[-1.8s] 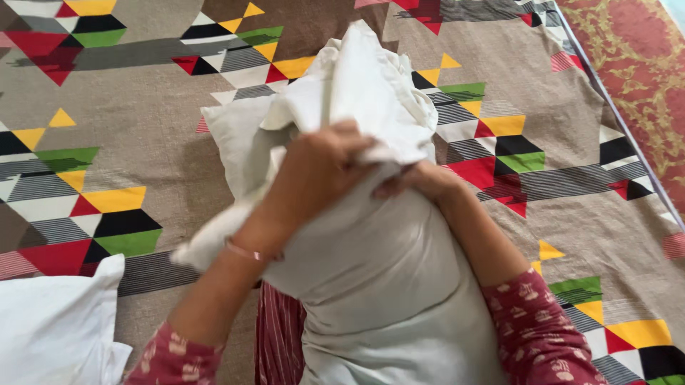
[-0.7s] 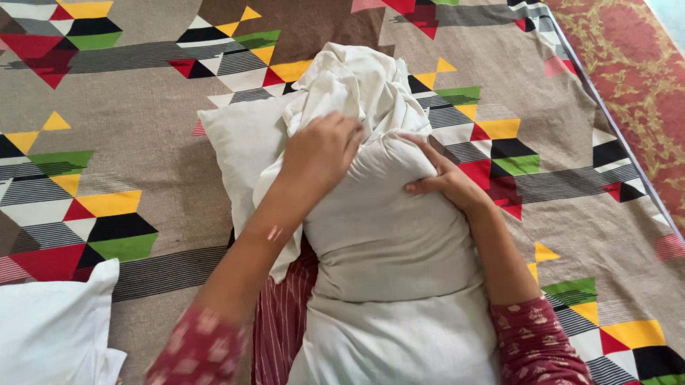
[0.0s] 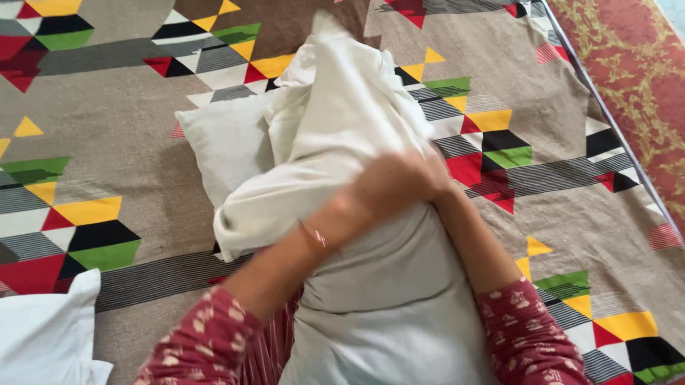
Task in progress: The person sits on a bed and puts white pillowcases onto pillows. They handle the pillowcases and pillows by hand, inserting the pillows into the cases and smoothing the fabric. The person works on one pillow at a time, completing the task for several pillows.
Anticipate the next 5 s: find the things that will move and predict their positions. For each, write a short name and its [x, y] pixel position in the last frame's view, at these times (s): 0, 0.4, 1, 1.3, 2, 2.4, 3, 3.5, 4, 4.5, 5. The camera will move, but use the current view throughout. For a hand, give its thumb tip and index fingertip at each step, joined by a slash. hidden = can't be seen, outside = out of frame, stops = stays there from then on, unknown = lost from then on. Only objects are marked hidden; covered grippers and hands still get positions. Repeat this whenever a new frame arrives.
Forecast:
long white pillow: [387, 283] [384, 270] [412, 278] [405, 289] [392, 288] [389, 313] [383, 286] [390, 215] [392, 229] [391, 270] [376, 250]
white pillowcase: [332, 139] [379, 163] [380, 207] [351, 200] [382, 200] [380, 215] [376, 201] [385, 137] [364, 161] [376, 189] [368, 176]
left hand: [425, 176]/[420, 175] [307, 182]/[276, 153] [335, 311]/[337, 307] [453, 224]/[447, 176] [425, 251]/[425, 225] [312, 281]/[300, 271] [408, 309]/[413, 290] [341, 179]/[349, 165] [487, 206]/[503, 200] [460, 344]/[486, 283] [478, 272]/[509, 249]
right hand: [387, 185]/[376, 142] [438, 171]/[432, 138] [457, 173]/[448, 142] [423, 179]/[413, 152] [457, 215]/[458, 200] [464, 248]/[461, 233] [462, 228]/[458, 217] [431, 248]/[430, 240] [401, 313]/[386, 292] [420, 322]/[412, 277] [440, 317]/[444, 311]

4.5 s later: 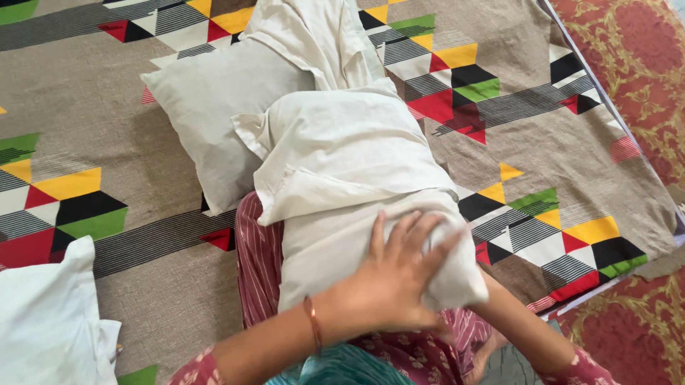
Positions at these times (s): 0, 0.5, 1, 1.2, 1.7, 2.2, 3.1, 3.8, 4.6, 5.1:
long white pillow: [364, 225] [351, 209] [370, 237] [378, 223] [400, 183] [403, 172] [479, 136] [338, 153] [341, 214] [349, 215]
white pillowcase: [348, 150] [340, 138] [340, 149] [341, 141] [321, 109] [329, 106] [337, 74] [303, 103] [322, 128] [344, 130]
left hand: [435, 285]/[455, 225] [451, 217]/[478, 190] [312, 252]/[295, 233] [319, 225]/[313, 211] [336, 188]/[318, 184] [312, 191]/[308, 204] [370, 227]/[355, 213] [378, 288]/[386, 293] [289, 316]/[276, 305] [405, 287]/[416, 273]
right hand: [403, 273]/[392, 232] [423, 266]/[426, 261] [418, 343]/[400, 312] [342, 341]/[306, 280] [482, 205]/[497, 170] [484, 194]/[519, 162] [579, 157]/[629, 129] [380, 195]/[394, 141] [334, 338]/[298, 314] [450, 217]/[445, 206]

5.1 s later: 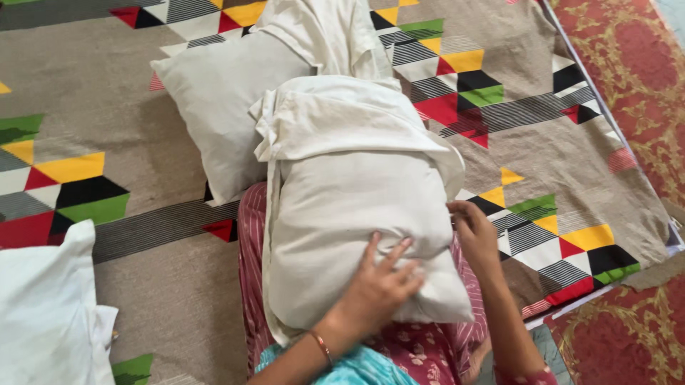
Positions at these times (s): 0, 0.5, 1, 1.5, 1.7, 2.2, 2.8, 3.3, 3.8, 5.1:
long white pillow: [359, 209] [346, 184] [335, 177] [351, 208] [347, 205] [355, 222] [327, 193] [341, 246] [358, 224] [315, 155]
white pillowcase: [353, 123] [341, 116] [336, 114] [342, 122] [334, 123] [333, 128] [306, 97] [317, 136] [315, 132] [313, 150]
left hand: [411, 283]/[423, 270] [356, 212]/[370, 192] [369, 194]/[386, 167] [416, 300]/[431, 277] [397, 248]/[411, 232] [334, 205]/[327, 185] [297, 123]/[285, 96] [286, 244]/[295, 234] [331, 282]/[324, 275] [315, 235]/[310, 240]
right hand: [454, 215]/[450, 205] [441, 215]/[447, 204] [465, 251]/[460, 231] [464, 320]/[437, 274] [448, 247]/[434, 216] [390, 188]/[398, 152] [336, 123]/[335, 95] [384, 231]/[384, 226] [381, 282]/[364, 268] [350, 192]/[346, 174]

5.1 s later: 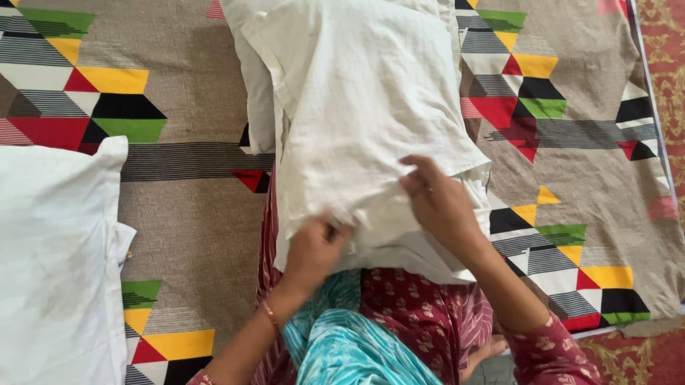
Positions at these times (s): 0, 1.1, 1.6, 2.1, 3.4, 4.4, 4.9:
long white pillow: [375, 139] [382, 166] [379, 150] [376, 158] [391, 96] [368, 94] [363, 114]
white pillowcase: [375, 134] [377, 155] [379, 150] [376, 158] [391, 96] [368, 94] [363, 114]
left hand: [354, 221]/[344, 223] [344, 270]/[344, 246] [308, 185]/[306, 178] [311, 175]/[298, 159] [297, 107]/[309, 111] [284, 113]/[252, 85] [313, 75]/[277, 55]
right hand: [403, 187]/[402, 167] [470, 230]/[468, 215] [475, 170]/[477, 160] [458, 190]/[456, 187] [405, 82]/[426, 6] [484, 106]/[525, 79] [425, 57]/[460, 27]

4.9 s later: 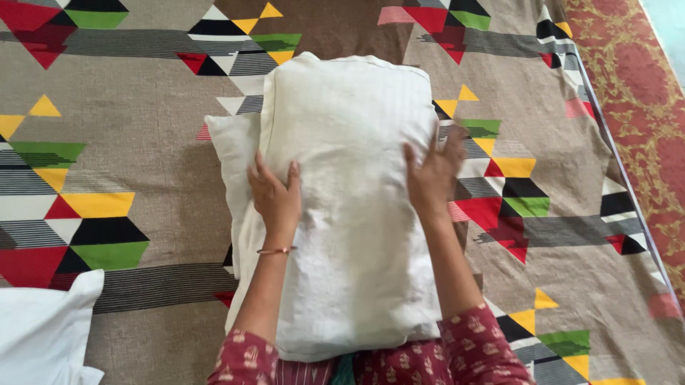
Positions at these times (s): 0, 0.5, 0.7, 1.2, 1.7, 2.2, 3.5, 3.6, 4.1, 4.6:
long white pillow: [348, 203] [345, 208] [344, 215] [347, 215] [334, 196] [50, 168] [37, 193] stops
white pillowcase: [348, 203] [345, 208] [344, 215] [347, 215] [334, 196] [50, 168] [37, 193] stops
off-white pillow: [236, 155] [236, 155] [236, 155] [236, 155] [236, 155] [236, 155] [330, 192] [343, 225] [388, 290] [388, 290]
crumpled white pillowcase: [378, 74] [378, 74] [378, 74] [378, 74] [378, 74] [378, 74] [399, 107] [394, 114] [390, 206] [446, 203]
left hand: [298, 166]/[264, 150] [322, 151]/[307, 118] [332, 142]/[320, 111] [284, 176]/[261, 169] [277, 195]/[269, 203] outside [300, 231]/[314, 217] [336, 270]/[345, 257] [356, 244]/[338, 243] [308, 109]/[296, 93]
right hand: [403, 146]/[433, 119] [326, 187]/[340, 136] [342, 170]/[343, 137] [415, 179]/[421, 169] [379, 193]/[404, 169] [170, 127]/[194, 114] [443, 164]/[451, 150] [455, 155]/[456, 155] [416, 245]/[411, 225] [542, 174]/[543, 157]

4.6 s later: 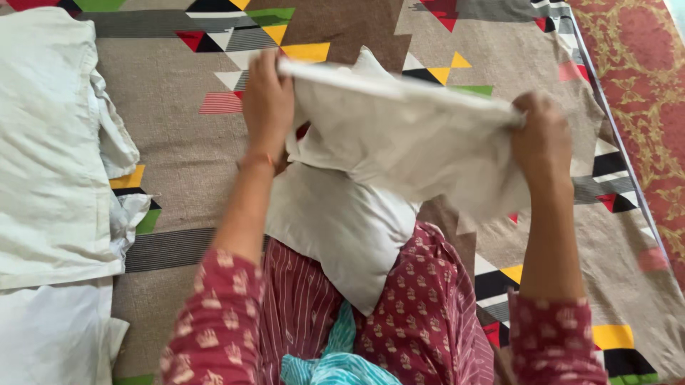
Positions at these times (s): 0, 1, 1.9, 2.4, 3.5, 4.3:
off-white pillow: [348, 219] [348, 219] [348, 219] [348, 219] [455, 187] [405, 281]
crumpled white pillowcase: [412, 139] [363, 130] [337, 145] [341, 149] [283, 99] [297, 137]
left hand: [289, 68]/[276, 53] outside [303, 256]/[304, 248] [347, 165]/[342, 139] [293, 144]/[290, 141] [274, 137]/[275, 140]
right hand: [519, 121]/[518, 103] [446, 184]/[439, 176] [447, 230]/[441, 220] [435, 177]/[451, 172] [503, 199]/[497, 176] [456, 236]/[447, 239]

